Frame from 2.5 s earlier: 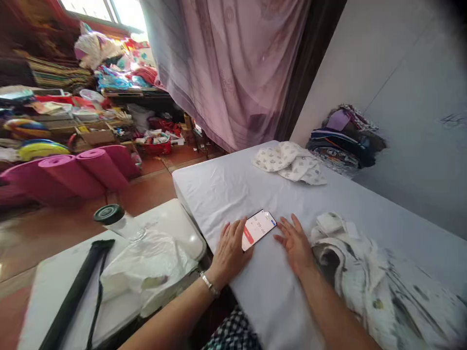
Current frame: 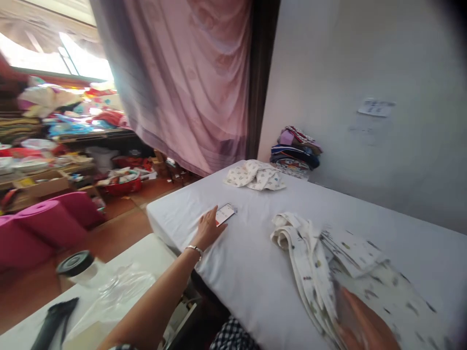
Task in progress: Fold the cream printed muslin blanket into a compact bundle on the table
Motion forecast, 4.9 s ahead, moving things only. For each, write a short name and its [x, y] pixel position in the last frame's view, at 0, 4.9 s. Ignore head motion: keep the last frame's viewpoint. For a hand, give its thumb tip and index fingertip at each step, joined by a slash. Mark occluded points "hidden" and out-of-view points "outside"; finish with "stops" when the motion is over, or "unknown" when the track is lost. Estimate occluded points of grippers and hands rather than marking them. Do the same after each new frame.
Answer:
cream printed muslin blanket: [343, 277] [342, 260]
left hand: [224, 224]/[218, 207] [278, 219]/[275, 222]
right hand: [342, 329]/[343, 292] outside

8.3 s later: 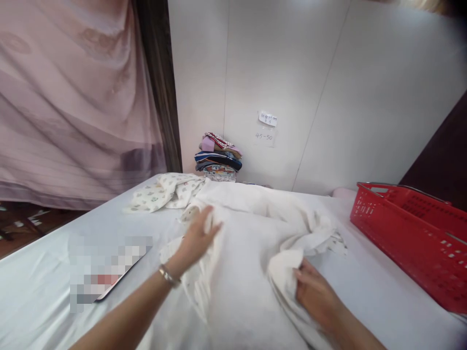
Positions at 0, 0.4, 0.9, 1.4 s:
cream printed muslin blanket: [252, 248] [248, 238] [222, 246] [214, 249]
left hand: [220, 230]/[211, 212] [233, 284]/[242, 269] unknown
right hand: [297, 268]/[286, 253] [256, 289]/[245, 281] [278, 228]/[275, 234] [257, 247]/[251, 232]

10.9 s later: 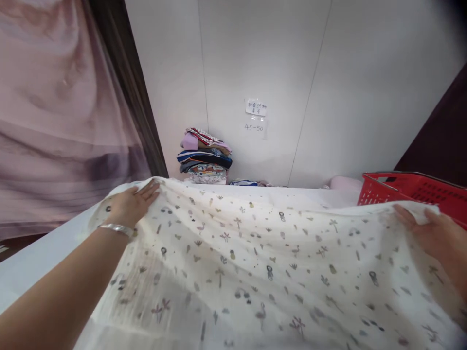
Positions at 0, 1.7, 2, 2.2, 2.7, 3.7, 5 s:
cream printed muslin blanket: [266, 272] hidden hidden hidden [236, 323] [210, 291] [209, 292]

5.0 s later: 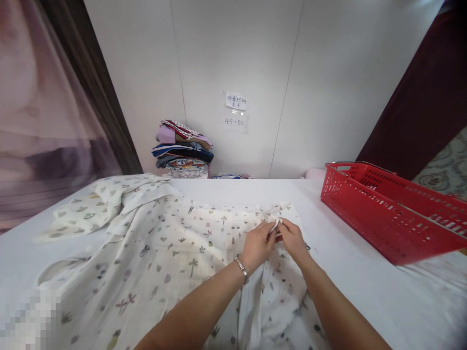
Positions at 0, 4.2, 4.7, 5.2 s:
cream printed muslin blanket: [190, 272] [264, 201] [284, 239] [303, 275]
left hand: [274, 232]/[280, 226] [147, 122]/[144, 114] unknown

